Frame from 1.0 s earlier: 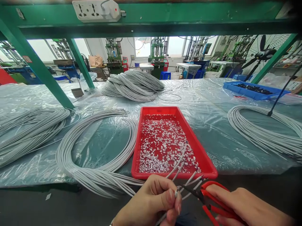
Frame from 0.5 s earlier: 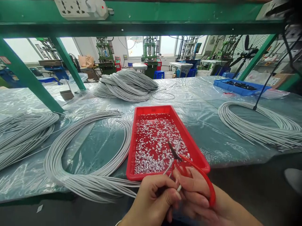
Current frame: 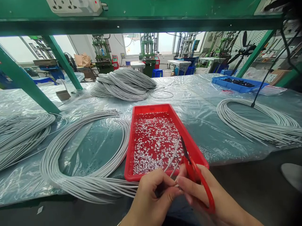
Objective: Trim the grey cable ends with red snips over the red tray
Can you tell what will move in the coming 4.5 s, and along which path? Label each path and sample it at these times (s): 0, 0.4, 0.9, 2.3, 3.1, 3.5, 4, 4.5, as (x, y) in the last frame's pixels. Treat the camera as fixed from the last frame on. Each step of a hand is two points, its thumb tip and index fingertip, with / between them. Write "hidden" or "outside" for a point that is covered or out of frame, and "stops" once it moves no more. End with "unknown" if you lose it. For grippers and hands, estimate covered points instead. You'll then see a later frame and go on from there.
red-handled snips: (193, 172) (198, 174) (190, 169) (195, 165) (197, 175) (197, 182) (189, 174) (191, 173)
left hand: (181, 185)/(174, 196) (180, 179)/(173, 188) (194, 193)/(180, 195) (179, 175)/(171, 184) (174, 181)/(177, 197) (175, 180)/(174, 188) (168, 175)/(172, 194) (170, 175)/(175, 193)
right hand: (175, 177)/(180, 185) (173, 182)/(174, 177) (190, 176)/(185, 185) (175, 163)/(178, 177) (174, 188)/(177, 185) (170, 175)/(178, 186) (164, 182)/(169, 183) (170, 191)/(169, 184)

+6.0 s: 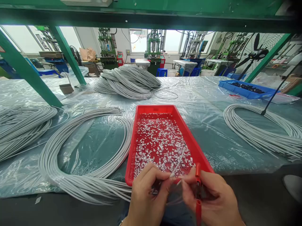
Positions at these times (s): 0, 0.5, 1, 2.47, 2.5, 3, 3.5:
red-handled snips: (198, 190) (195, 151) (191, 166) (204, 180) (204, 180) (200, 178) (203, 180)
left hand: (169, 176)/(171, 184) (175, 176)/(169, 177) (181, 187)/(183, 195) (172, 181)/(178, 182) (173, 181)/(178, 183) (174, 179)/(177, 184) (171, 179)/(177, 179)
right hand: (185, 182)/(189, 201) (182, 153)/(183, 142) (177, 169)/(173, 163) (176, 179)/(184, 185) (177, 179)/(185, 185) (174, 178)/(178, 180) (176, 172)/(178, 179)

